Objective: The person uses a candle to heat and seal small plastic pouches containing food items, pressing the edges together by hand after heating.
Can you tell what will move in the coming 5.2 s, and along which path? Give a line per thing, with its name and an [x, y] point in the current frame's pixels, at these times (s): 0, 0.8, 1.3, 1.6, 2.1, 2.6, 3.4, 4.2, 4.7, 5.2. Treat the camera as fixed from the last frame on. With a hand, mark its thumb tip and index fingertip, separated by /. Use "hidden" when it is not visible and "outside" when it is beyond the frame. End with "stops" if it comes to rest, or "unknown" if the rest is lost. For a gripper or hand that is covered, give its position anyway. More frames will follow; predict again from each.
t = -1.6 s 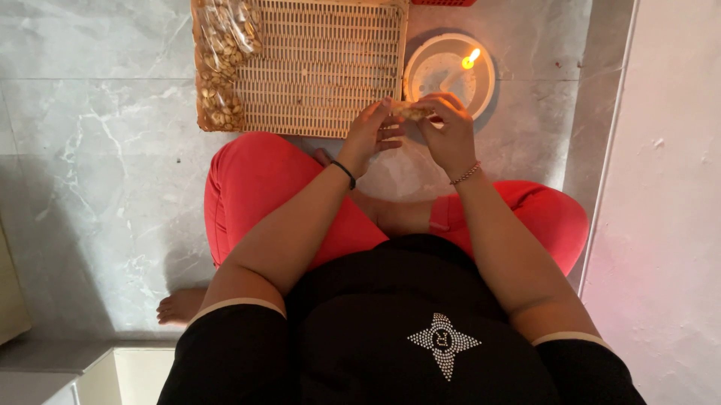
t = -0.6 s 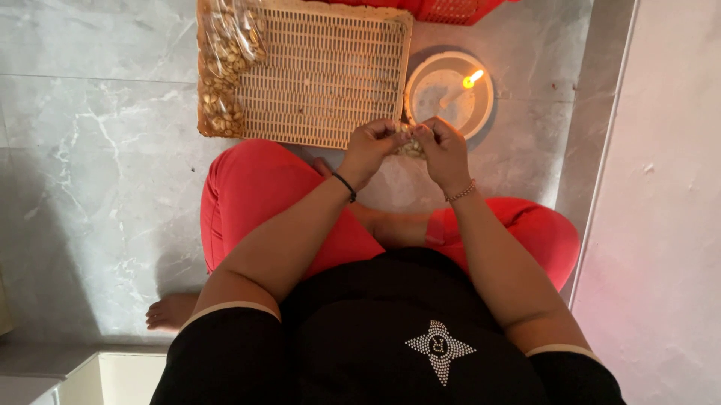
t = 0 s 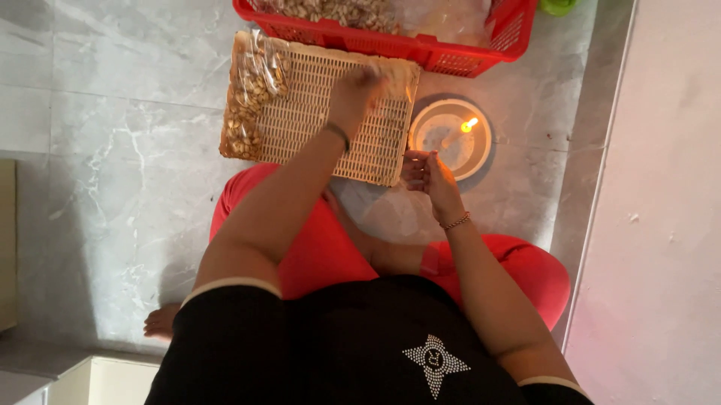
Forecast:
small clear pouch of peanuts: [240, 135] [245, 134] [248, 129] [250, 127] [257, 119] [399, 154] [404, 153] [410, 150] [410, 155] [408, 156]
left hand: [384, 77]/[377, 93] [239, 105]/[243, 99] [254, 117]/[242, 113] [232, 124]/[237, 124] [245, 110]/[252, 116] [390, 140]/[392, 140] [417, 146]/[417, 136] [406, 130]/[413, 132] [415, 137]/[415, 135] [413, 135]/[412, 135]
right hand: [435, 149]/[407, 155] [420, 155]/[405, 160] [423, 155]/[415, 159] [419, 156]/[413, 160] [414, 161]/[410, 159] [404, 162]/[412, 147] [426, 146]/[421, 146] [433, 142]/[432, 144] [429, 144]/[428, 147] [425, 142]/[423, 143]

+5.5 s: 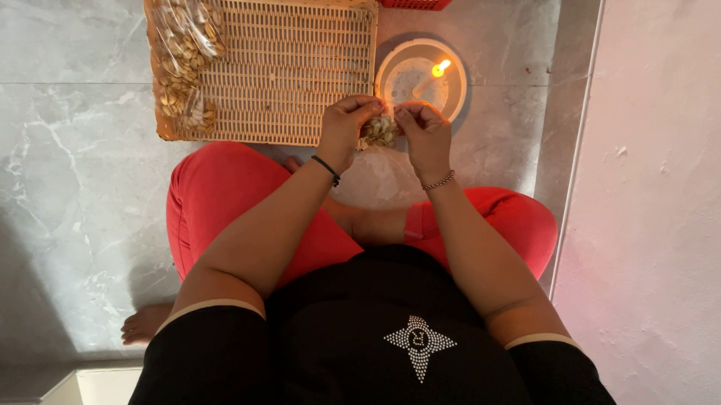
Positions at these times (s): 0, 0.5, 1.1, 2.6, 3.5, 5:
left hand: [381, 104]/[380, 103] [388, 106]/[385, 103] [390, 103]/[388, 101] [387, 110]/[379, 114] [397, 113]/[395, 113] [385, 111]/[393, 103]

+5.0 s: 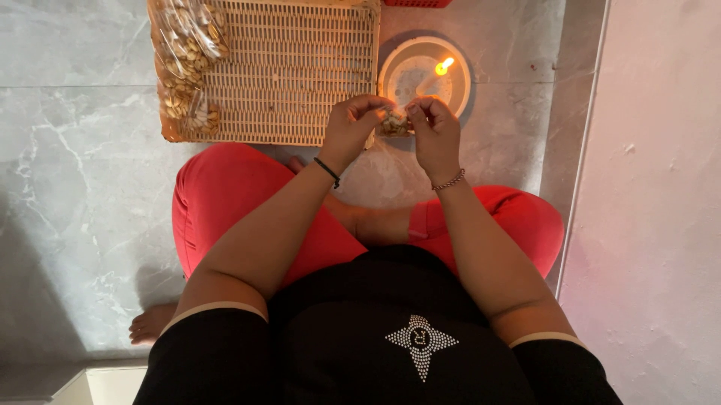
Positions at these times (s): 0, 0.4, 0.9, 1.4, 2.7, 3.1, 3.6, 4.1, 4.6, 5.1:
small clear pouch of peanuts: [393, 123] [391, 119] [394, 121] [390, 118] [416, 118] [415, 119] [416, 120] [418, 124] [425, 128] [428, 124]
left hand: [386, 109]/[393, 101] [383, 100]/[387, 102] [389, 104]/[391, 101] [382, 98]/[380, 98] [405, 100]/[399, 102] [406, 99]/[400, 103] [410, 99]/[404, 103] [413, 99]/[407, 102] [422, 106]/[416, 105] [409, 110]/[406, 109]
right hand: [412, 102]/[409, 109] [412, 99]/[404, 100] [410, 101]/[407, 106] [408, 99]/[404, 102] [432, 101]/[429, 107] [426, 100]/[424, 106] [429, 105]/[426, 108] [436, 107]/[432, 112] [444, 111]/[441, 114] [448, 114]/[444, 118]

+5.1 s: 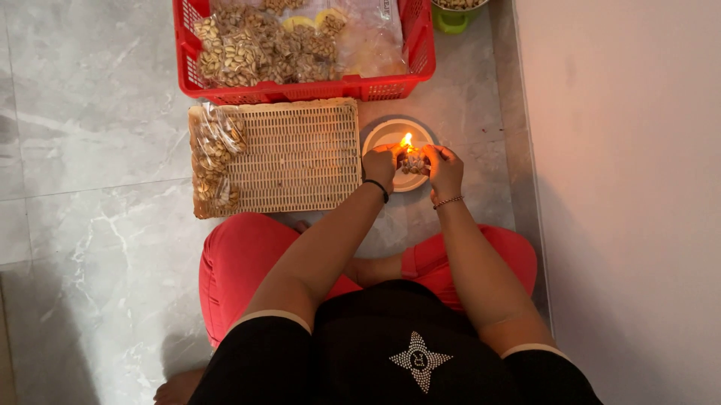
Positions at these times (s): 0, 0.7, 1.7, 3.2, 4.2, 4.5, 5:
small clear pouch of peanuts: [413, 161] [417, 157] [401, 155] [416, 188] [415, 172] [420, 173] [427, 172]
left hand: [397, 154]/[395, 154] [397, 159]/[401, 157] [395, 138]/[390, 143] [414, 181]/[414, 175] [414, 180]/[406, 160] [419, 183]/[411, 164] [423, 185]/[415, 167]
right hand: [425, 146]/[423, 150] [431, 143]/[426, 148] [412, 140]/[411, 144] [430, 181]/[432, 173] [419, 184]/[427, 166] [422, 184]/[427, 172] [429, 180]/[435, 171]

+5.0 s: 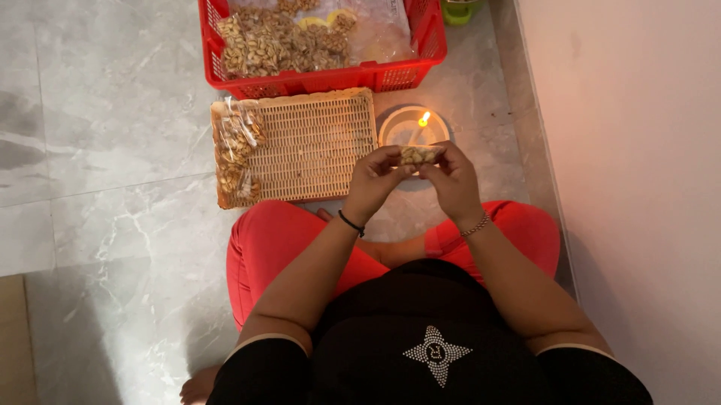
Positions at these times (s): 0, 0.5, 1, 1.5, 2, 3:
small clear pouch of peanuts: [419, 156] [413, 151] [408, 154] [406, 159] [404, 149] [400, 156]
left hand: [416, 168]/[408, 152] [410, 159]/[405, 147] [406, 159]/[403, 149] [404, 164]/[401, 152] [396, 153]/[397, 142] [403, 164]/[400, 151]
right hand: [422, 165]/[427, 156] [419, 159]/[425, 157] [413, 163]/[417, 154] [409, 166]/[410, 150] [404, 162]/[401, 157] [412, 156]/[412, 147]

